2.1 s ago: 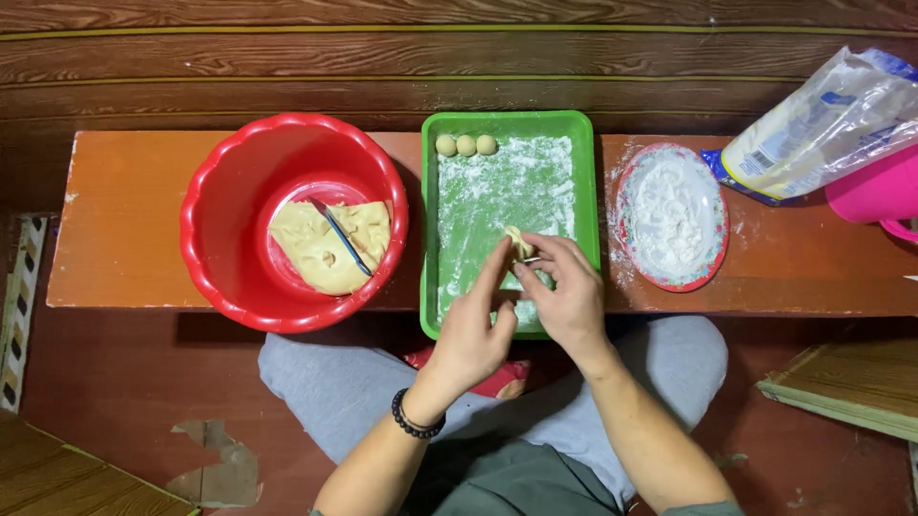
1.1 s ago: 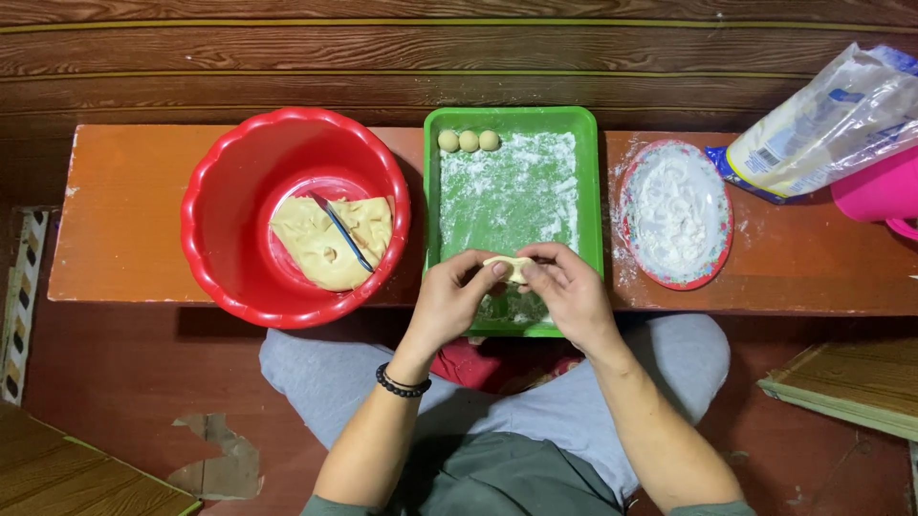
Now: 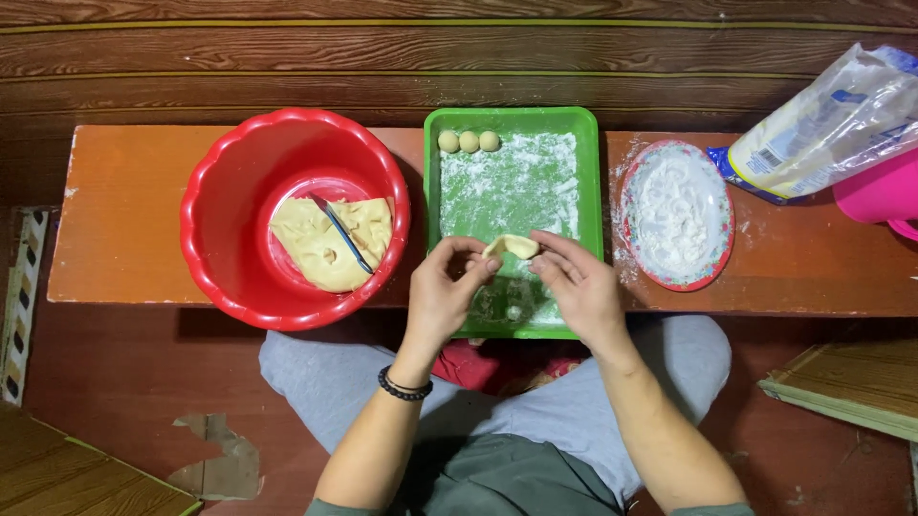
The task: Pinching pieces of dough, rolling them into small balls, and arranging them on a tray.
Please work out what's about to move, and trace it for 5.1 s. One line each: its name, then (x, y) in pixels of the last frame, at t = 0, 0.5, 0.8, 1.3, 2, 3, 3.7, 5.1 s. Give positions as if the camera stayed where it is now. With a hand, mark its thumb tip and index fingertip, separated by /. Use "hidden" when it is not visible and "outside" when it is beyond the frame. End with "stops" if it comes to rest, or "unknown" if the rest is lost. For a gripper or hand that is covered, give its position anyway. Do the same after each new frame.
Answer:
small piece of pale yellow dough: (514, 247) (518, 258) (505, 263) (506, 265) (508, 269) (513, 234) (501, 265) (533, 252)
left hand: (500, 264)/(488, 250) (490, 262)/(491, 243) (514, 270)/(504, 257) (513, 272)/(511, 263) (499, 270)/(501, 261) (508, 303)/(506, 236) (515, 276)/(504, 255) (499, 273)/(494, 241)
right hand: (535, 265)/(534, 238) (536, 261)/(534, 237) (509, 278)/(511, 245) (521, 266)/(518, 245) (521, 269)/(524, 235) (511, 269)/(532, 223) (513, 287)/(517, 240) (545, 262)/(558, 214)

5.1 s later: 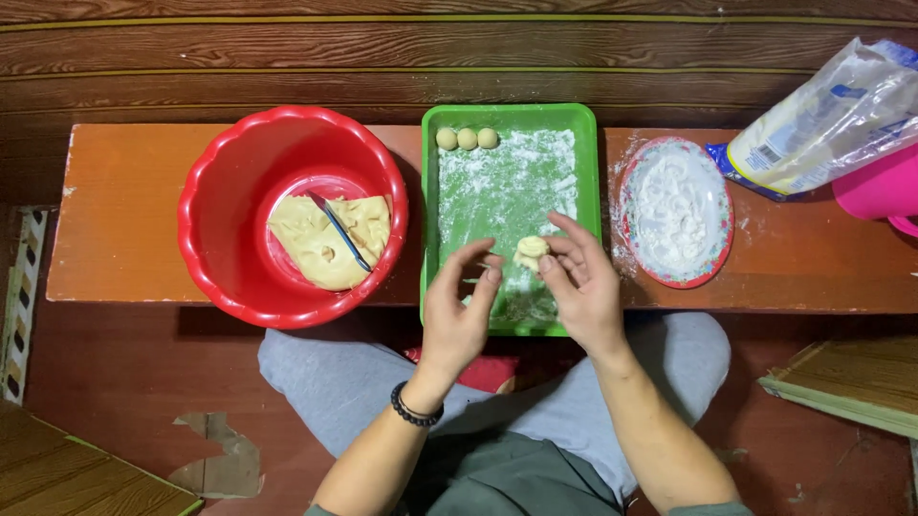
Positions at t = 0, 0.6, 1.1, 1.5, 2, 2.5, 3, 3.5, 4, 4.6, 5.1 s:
small piece of pale yellow dough: (531, 252) (507, 268) (512, 268) (505, 267) (503, 272) (506, 267) (509, 258) (516, 238) (503, 262) (507, 265) (503, 233)
left hand: (497, 274)/(492, 241) (512, 282)/(509, 255) (513, 281)/(505, 247) (505, 278)/(501, 256) (506, 278)/(498, 260) (510, 274)/(502, 257) (489, 263)/(486, 245) (510, 271)/(510, 237) (512, 268)/(504, 249) (494, 264)/(489, 246) (526, 262)/(496, 221)
right hand: (542, 262)/(555, 214) (520, 276)/(520, 247) (511, 279)/(505, 251) (513, 285)/(513, 240) (507, 287)/(502, 261) (524, 271)/(519, 250) (541, 264)/(533, 242) (513, 258)/(526, 228) (517, 276)/(513, 246) (525, 287)/(520, 257) (517, 277)/(539, 222)

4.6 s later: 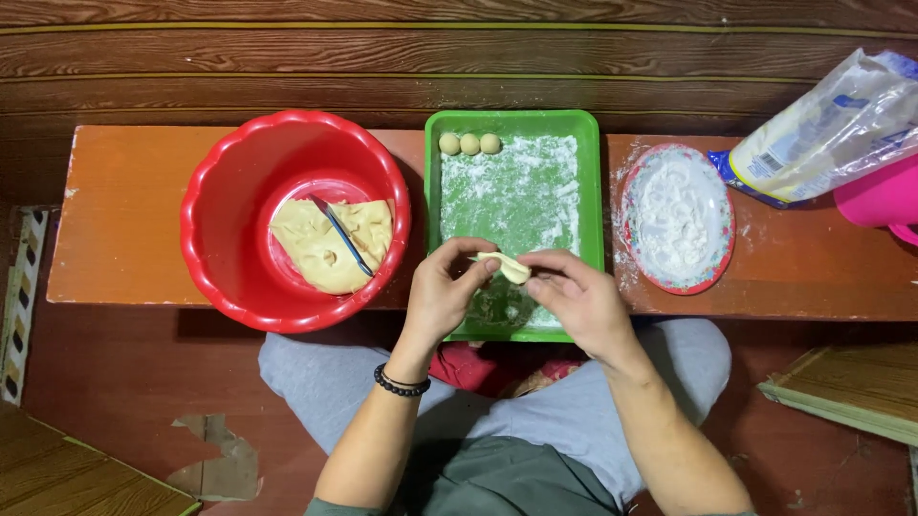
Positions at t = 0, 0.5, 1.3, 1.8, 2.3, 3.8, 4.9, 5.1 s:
small piece of pale yellow dough: (508, 267) (504, 235) (501, 281) hidden hidden (472, 252) hidden hidden
left hand: (495, 266)/(490, 247) (527, 264)/(497, 223) (478, 241)/(507, 221) (443, 247)/(502, 218) (444, 234)/(493, 199) (448, 236)/(483, 231) (488, 263)/(529, 257) (451, 245)/(494, 245)
right hand: (526, 289)/(520, 259) (517, 278)/(541, 224) (481, 280)/(493, 218) (440, 349)/(448, 264) (431, 358)/(444, 275) (520, 239)/(506, 217) (458, 267)/(464, 204) (461, 276)/(464, 228)

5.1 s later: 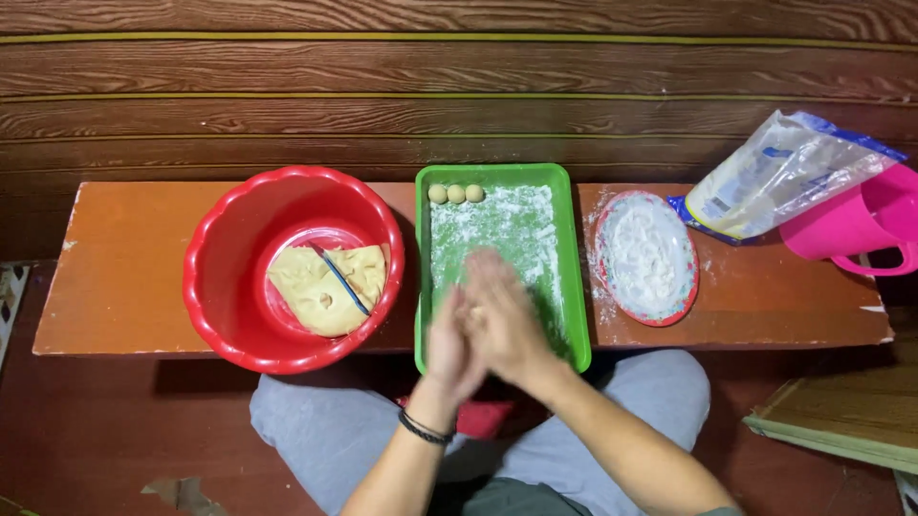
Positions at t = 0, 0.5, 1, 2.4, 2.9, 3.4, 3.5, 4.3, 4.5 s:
small piece of pale yellow dough: hidden hidden (625, 261) hidden hidden hidden hidden hidden (484, 299)
left hand: (450, 278)/(489, 278) (491, 305)/(499, 312) (487, 305)/(497, 321) (451, 287)/(513, 269) (442, 270)/(479, 248) (485, 290)/(513, 270) (434, 273)/(484, 252) (458, 283)/(512, 272) (463, 279)/(491, 273)
right hand: (461, 306)/(463, 261) (504, 315)/(502, 286) (619, 267)/(627, 251) (449, 328)/(441, 262) (466, 298)/(467, 246) (454, 287)/(459, 236) (419, 346)/(423, 295) (446, 336)/(442, 285) (546, 247)/(526, 220)

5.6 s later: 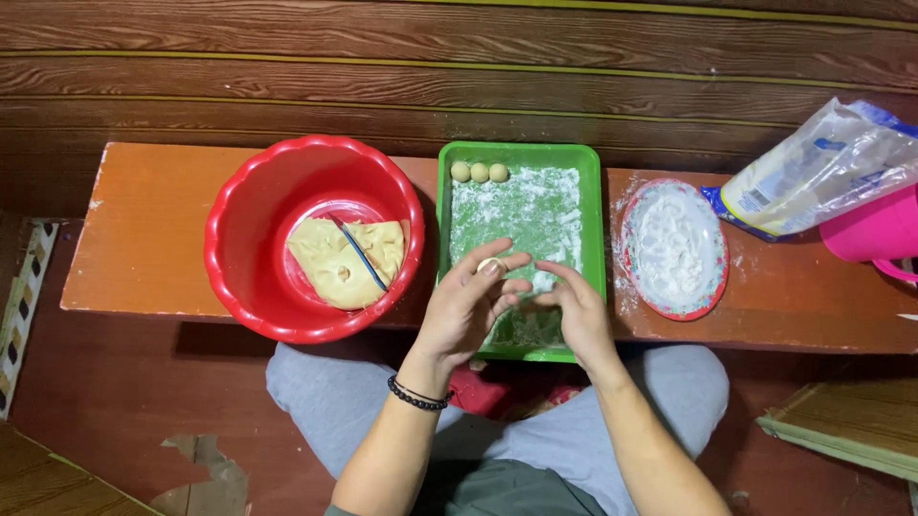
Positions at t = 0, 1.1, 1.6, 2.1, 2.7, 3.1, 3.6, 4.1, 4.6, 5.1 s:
small piece of pale yellow dough: (489, 267) (515, 281) (517, 279) (518, 284) (519, 282) (520, 284) (516, 282) (520, 280) (521, 274) (517, 266)
left hand: (494, 266)/(505, 240) (515, 288)/(515, 269) (517, 289)/(515, 271) (511, 292)/(512, 272) (500, 281)/(507, 265) (505, 281)/(510, 270) (519, 286)/(512, 265) (515, 289)/(506, 257) (500, 279)/(494, 254) (486, 271)/(474, 243)
right hand: (560, 290)/(540, 262) (522, 291)/(522, 272) (525, 289)/(522, 269) (526, 289)/(523, 269) (536, 285)/(531, 267) (533, 286)/(530, 270) (520, 295)/(521, 275) (526, 290)/(525, 268) (548, 280)/(540, 252) (548, 276)/(550, 248)

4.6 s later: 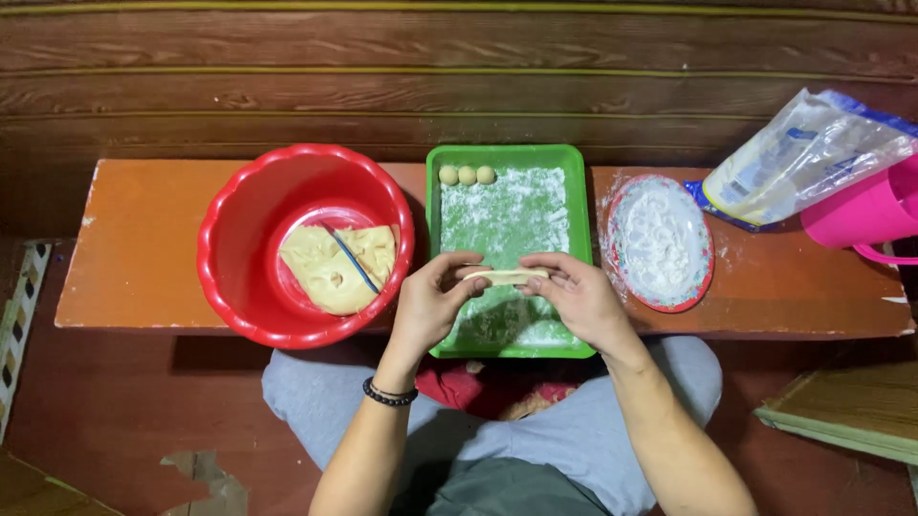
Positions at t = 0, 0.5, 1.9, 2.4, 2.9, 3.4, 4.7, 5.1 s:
left hand: (485, 282)/(479, 258) (472, 275)/(459, 248) (477, 271)/(486, 260) (508, 289)/(503, 272) (489, 284)/(488, 263) (477, 270)/(470, 252) (506, 294)/(506, 271) (492, 285)/(483, 265)
right hand: (533, 281)/(524, 255) (533, 278)/(533, 251) (527, 276)/(523, 259) (522, 290)/(518, 268) (541, 273)/(537, 255) (548, 264)/(544, 248) (529, 282)/(525, 263) (538, 279)/(536, 260)

